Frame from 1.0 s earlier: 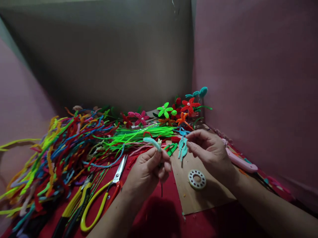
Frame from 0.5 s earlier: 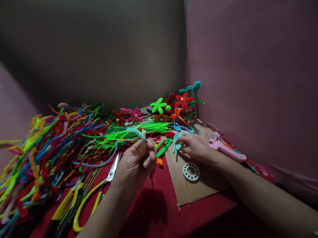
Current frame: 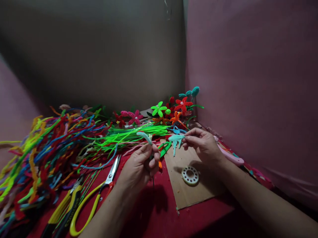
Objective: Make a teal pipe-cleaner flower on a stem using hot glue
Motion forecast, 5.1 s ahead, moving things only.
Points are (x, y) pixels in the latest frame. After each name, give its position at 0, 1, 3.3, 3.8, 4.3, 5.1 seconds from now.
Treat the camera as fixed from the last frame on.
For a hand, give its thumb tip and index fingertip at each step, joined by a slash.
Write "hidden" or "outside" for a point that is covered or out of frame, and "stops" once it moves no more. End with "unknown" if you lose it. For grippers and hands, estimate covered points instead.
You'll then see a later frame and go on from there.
teal pipe-cleaner flower on stem: (150, 140) (162, 148) stops
pink hot glue gun: (226, 153) (226, 153) (208, 161) (206, 162) (207, 163) (208, 164)
teal pipe-cleaner petal: (175, 139) (177, 144) (171, 144) stops
left hand: (155, 146)/(157, 149) (165, 152)/(169, 157) (165, 151)/(167, 155) stops
right hand: (185, 137)/(187, 136) (173, 155)/(173, 151) (222, 176)/(207, 171) (217, 178)/(207, 173) unknown

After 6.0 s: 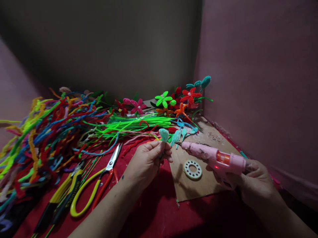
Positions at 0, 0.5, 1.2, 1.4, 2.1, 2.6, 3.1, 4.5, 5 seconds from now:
teal pipe-cleaner flower on stem: (164, 137) (155, 132) (167, 140) (170, 144) (174, 146) (176, 146) (178, 147) (182, 150) (170, 142)
pink hot glue gun: (218, 159) (227, 142) (234, 147) stops
teal pipe-cleaner petal: (176, 136) (168, 128) (183, 140) (186, 151) (191, 146) (191, 150) (192, 152) (194, 161) (169, 149)
left hand: (170, 143)/(171, 148) (157, 140)/(161, 137) (169, 147)/(174, 150) (172, 151)/(177, 158) (178, 152)/(180, 151) (178, 155)/(180, 152) (178, 155)/(178, 156) (179, 161)/(180, 164) (175, 152)/(179, 159)
right hand: (227, 176)/(215, 169) (231, 152)/(228, 139) (198, 151)/(196, 128) (191, 153)/(187, 146) (186, 151)/(186, 147) (185, 153)/(188, 152) (186, 153)/(187, 154) (189, 156)/(187, 162) (194, 159)/(196, 142)

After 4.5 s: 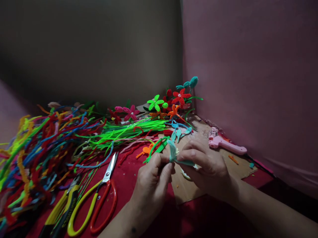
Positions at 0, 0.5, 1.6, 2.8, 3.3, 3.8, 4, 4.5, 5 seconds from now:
teal pipe-cleaner flower on stem: (173, 153) (161, 147) (143, 136) (160, 146) (158, 146) (158, 145) (163, 147) (165, 151) (167, 152)
pink hot glue gun: (222, 143) (222, 143) (222, 143) (222, 143) (215, 139) (225, 133) (230, 145) (217, 153) (217, 152)
teal pipe-cleaner petal: (185, 163) (160, 154) (134, 135) (150, 145) (151, 147) (154, 146) (160, 152) (164, 157) (165, 158)
teal pipe-cleaner petal: (179, 134) (179, 134) (178, 130) (171, 146) (176, 146) (173, 143) (176, 145) (177, 146) (178, 147)
left hand: (172, 164)/(173, 168) (166, 156)/(170, 163) (148, 142)/(149, 143) (164, 155)/(166, 158) (160, 154)/(163, 158) (161, 153)/(164, 156) (163, 155)/(165, 160) (165, 158)/(167, 160) (166, 158)/(166, 163)
right hand: (180, 159)/(177, 165) (185, 161)/(184, 144) (180, 132)/(176, 132) (184, 143)/(172, 144) (224, 144)/(219, 137) (233, 144)/(225, 131) (247, 156)/(228, 149) (231, 166)/(217, 157) (232, 165)/(216, 154)

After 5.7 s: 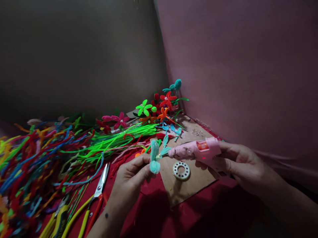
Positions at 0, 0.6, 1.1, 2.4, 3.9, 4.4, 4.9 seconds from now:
teal pipe-cleaner flower on stem: (156, 161) (133, 146) (129, 145) (151, 158) (152, 161) (153, 160) (155, 166)
pink hot glue gun: (200, 151) (211, 136) (203, 137) (203, 142) stops
teal pipe-cleaner petal: (155, 167) (126, 152) (121, 149) (140, 163) (144, 175) (151, 177) (153, 186)
teal pipe-cleaner petal: (165, 151) (149, 139) (149, 138) (164, 157) (162, 158) (160, 153) (161, 156)
left hand: (155, 165)/(157, 171) (141, 154)/(141, 154) (138, 153)/(137, 152) (154, 167)/(156, 167) (156, 173)/(150, 171) (158, 172)/(150, 166) (157, 176)/(149, 171)
right hand: (212, 159)/(197, 148) (218, 147)/(210, 132) (209, 139)/(203, 132) (166, 156)/(163, 159) (161, 175)/(161, 168) (159, 170)/(150, 167) (156, 173)/(150, 170)

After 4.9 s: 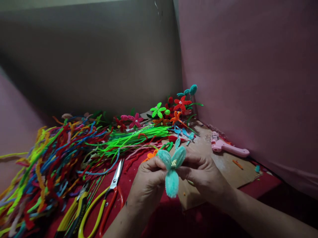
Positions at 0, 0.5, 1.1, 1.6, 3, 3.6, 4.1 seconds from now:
teal pipe-cleaner flower on stem: (173, 165) (142, 147) (139, 146) (141, 144) (162, 155) (166, 158) (165, 156)
teal pipe-cleaner petal: (172, 183) (131, 155) (131, 152) (133, 147) (153, 161) (156, 163) (156, 158)
teal pipe-cleaner petal: (179, 156) (149, 139) (145, 138) (146, 137) (169, 154) (174, 156) (173, 153)
teal pipe-cleaner petal: hidden (190, 137) (189, 137) hidden (175, 146) (177, 142) hidden
left hand: (175, 174)/(167, 169) (152, 156)/(148, 152) (147, 151)/(147, 151) (146, 149)/(146, 149) (167, 167)/(169, 163) (169, 168)/(171, 166) (169, 164)/(170, 164)
right hand: (174, 171)/(170, 167) (190, 130)/(186, 129) (193, 135)/(187, 135) (194, 133)/(191, 133) (178, 149)/(181, 146) (180, 155)/(177, 161) (179, 159)/(174, 161)

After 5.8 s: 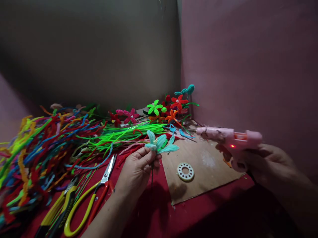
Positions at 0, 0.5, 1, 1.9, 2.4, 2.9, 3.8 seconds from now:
teal pipe-cleaner flower on stem: (155, 144) (157, 145) (159, 147) (159, 146) (159, 146) (141, 139) (152, 144)
pink hot glue gun: (234, 140) (215, 157) (211, 155) (211, 155) (213, 157) (227, 144) (219, 147)
teal pipe-cleaner petal: (150, 146) (154, 149) (156, 150) (156, 150) (156, 150) (133, 140) (144, 145)
teal pipe-cleaner petal: (161, 141) (163, 141) (165, 142) (165, 142) (164, 142) (147, 134) (159, 140)
teal pipe-cleaner petal: (170, 149) (170, 149) (171, 149) (171, 150) (171, 150) (158, 138) (170, 146)
left hand: (158, 151)/(156, 153) (159, 152)/(159, 155) (160, 153)/(160, 156) (160, 153)/(160, 156) (160, 152)/(160, 155) (147, 146)/(143, 149) (155, 151)/(155, 153)
right hand: (232, 151)/(223, 149) (223, 175)/(209, 165) (222, 171)/(208, 162) (221, 172)/(208, 165) (222, 174)/(211, 165) (232, 159)/(225, 143) (175, 155)/(175, 135)

